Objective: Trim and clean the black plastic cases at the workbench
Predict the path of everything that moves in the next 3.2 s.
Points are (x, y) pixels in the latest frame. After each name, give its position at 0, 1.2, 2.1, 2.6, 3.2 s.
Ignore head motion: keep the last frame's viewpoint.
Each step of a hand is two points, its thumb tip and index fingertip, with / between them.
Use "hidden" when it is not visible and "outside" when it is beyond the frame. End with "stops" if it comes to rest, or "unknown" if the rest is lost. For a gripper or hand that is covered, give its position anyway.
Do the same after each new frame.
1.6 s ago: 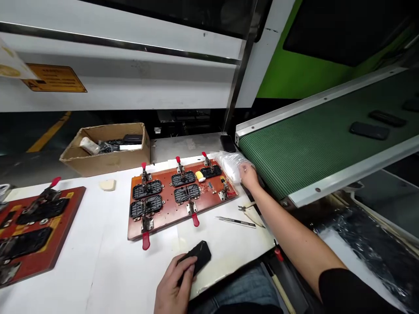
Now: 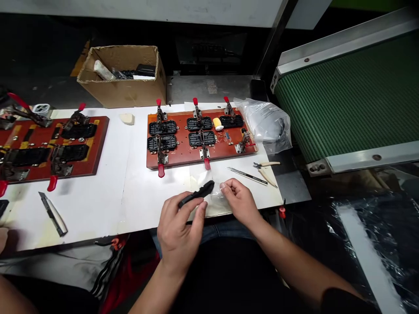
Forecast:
black plastic case: (197, 194) (191, 195) (181, 205) (192, 195) (211, 196)
small clear plastic sleeve: (213, 201) (211, 180) (189, 180) (196, 188) (200, 192)
left hand: (202, 204)/(203, 199) (185, 201)/(178, 189) (169, 204)/(170, 203) (183, 206)/(184, 195) (195, 205)/(178, 184)
right hand: (221, 184)/(223, 193) (224, 176)/(221, 171) (215, 197)/(201, 195) (193, 210)/(189, 205) (212, 214)/(206, 231)

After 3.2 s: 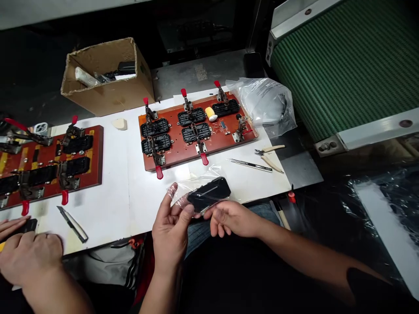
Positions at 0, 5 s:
left hand: (192, 205)/(174, 185) (151, 194)/(153, 168)

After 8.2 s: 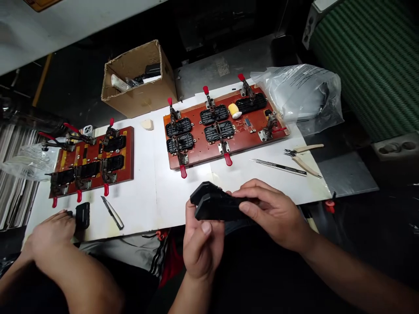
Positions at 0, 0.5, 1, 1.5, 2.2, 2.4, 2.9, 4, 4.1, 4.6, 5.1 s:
black plastic case: (226, 208) (220, 198) (223, 213) (245, 220) (244, 222) (244, 221) (243, 220) (237, 229) (237, 228) (244, 220) (245, 214)
dark gray octagonal cover plate: (206, 193) (210, 183) (212, 204) (233, 214) (233, 213) (233, 213) (234, 212) (230, 221) (230, 220) (235, 216) (229, 222)
left hand: (208, 221)/(201, 195) (224, 221)/(203, 189) (213, 223)/(205, 209) (232, 225)/(227, 215) (229, 225)/(224, 215) (228, 225)/(222, 214) (231, 225)/(225, 213) (252, 234)/(237, 220) (251, 231)/(237, 218) (256, 229)/(240, 219) (238, 237)/(238, 212)
right hand: (242, 203)/(233, 193) (235, 199)/(232, 191) (233, 217)/(233, 201) (246, 224)/(245, 209) (245, 225)/(245, 209) (245, 224)/(244, 208) (246, 222)/(243, 204) (241, 238)/(236, 221) (243, 233)/(240, 217) (245, 231)/(233, 209) (256, 218)/(252, 206)

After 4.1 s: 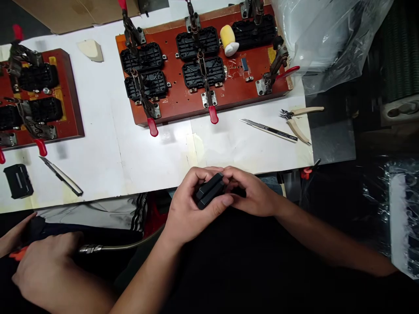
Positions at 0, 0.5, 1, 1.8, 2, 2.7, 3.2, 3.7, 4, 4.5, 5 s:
black plastic case: (214, 195) (223, 187) (225, 180) (222, 183) (222, 184) (216, 192) (217, 185) (222, 177) (244, 180) (223, 170) (214, 171)
dark gray octagonal cover plate: (208, 187) (214, 183) (207, 188) (210, 181) (206, 183) (209, 184) (208, 181) (209, 170) (187, 163) (175, 165) (193, 158)
left hand: (231, 198)/(215, 185) (236, 196)/(219, 186) (215, 204)/(218, 178) (210, 197)/(216, 179) (214, 195)/(217, 178) (225, 202)/(223, 179) (225, 199)/(223, 175) (209, 180)/(214, 166) (176, 160)/(181, 152) (167, 164)/(170, 152) (192, 166)/(196, 154)
right hand: (221, 200)/(220, 184) (223, 199)/(211, 174) (238, 185)/(234, 172) (233, 187)/(229, 165) (228, 185)/(220, 164) (221, 192)/(215, 180) (220, 194)/(218, 183) (225, 183)/(221, 176) (235, 180)/(238, 175) (241, 170)/(231, 177) (219, 181)/(220, 171)

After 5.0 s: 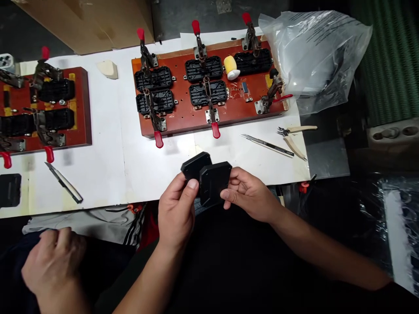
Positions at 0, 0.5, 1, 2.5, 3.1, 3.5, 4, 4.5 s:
black plastic case: (215, 183) (221, 189) (225, 188) (210, 157) (275, 43) (249, 87) stops
dark gray octagonal cover plate: (195, 169) (208, 180) (211, 188) (106, 157) stops
left hand: (196, 179)/(200, 166) (203, 196)/(211, 178) (208, 201)/(217, 182) (191, 155)/(188, 145) (192, 159)/(194, 152) (187, 160)/(192, 153) (191, 159)/(192, 152) (194, 158)/(194, 153)
right hand: (220, 194)/(221, 183) (222, 195)/(220, 182) (221, 196)/(220, 185) (243, 143)/(235, 125) (304, 22)/(296, 11) (273, 72)/(273, 62) (264, 75)/(271, 73) (276, 71)/(282, 71)

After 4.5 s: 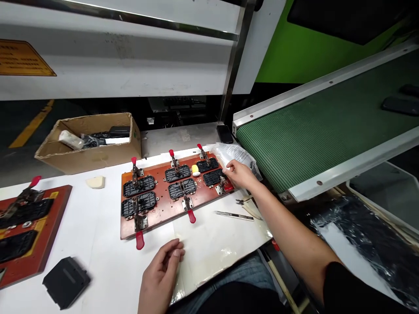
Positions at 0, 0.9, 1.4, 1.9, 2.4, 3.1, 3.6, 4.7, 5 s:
black plastic case: (207, 165) (207, 165) (207, 165) (207, 165) (207, 165) (210, 163) (188, 285) outside outside
cream-handled flush cutters: (246, 205) (246, 205) (246, 205) (246, 205) (246, 205) (246, 205) (250, 199) outside (184, 312)
red-handled toggle clamp: (224, 183) (217, 180) (220, 186) (223, 192) stops
left hand: (179, 250)/(178, 242) (181, 249)/(180, 246) outside (171, 264)/(174, 259) (181, 259)/(184, 253) (173, 268)/(176, 257) (187, 282)/(176, 256) outside/(148, 279) outside/(155, 279)
right hand: (223, 172)/(227, 171) (199, 191)/(204, 198) (173, 152)/(185, 154) unknown

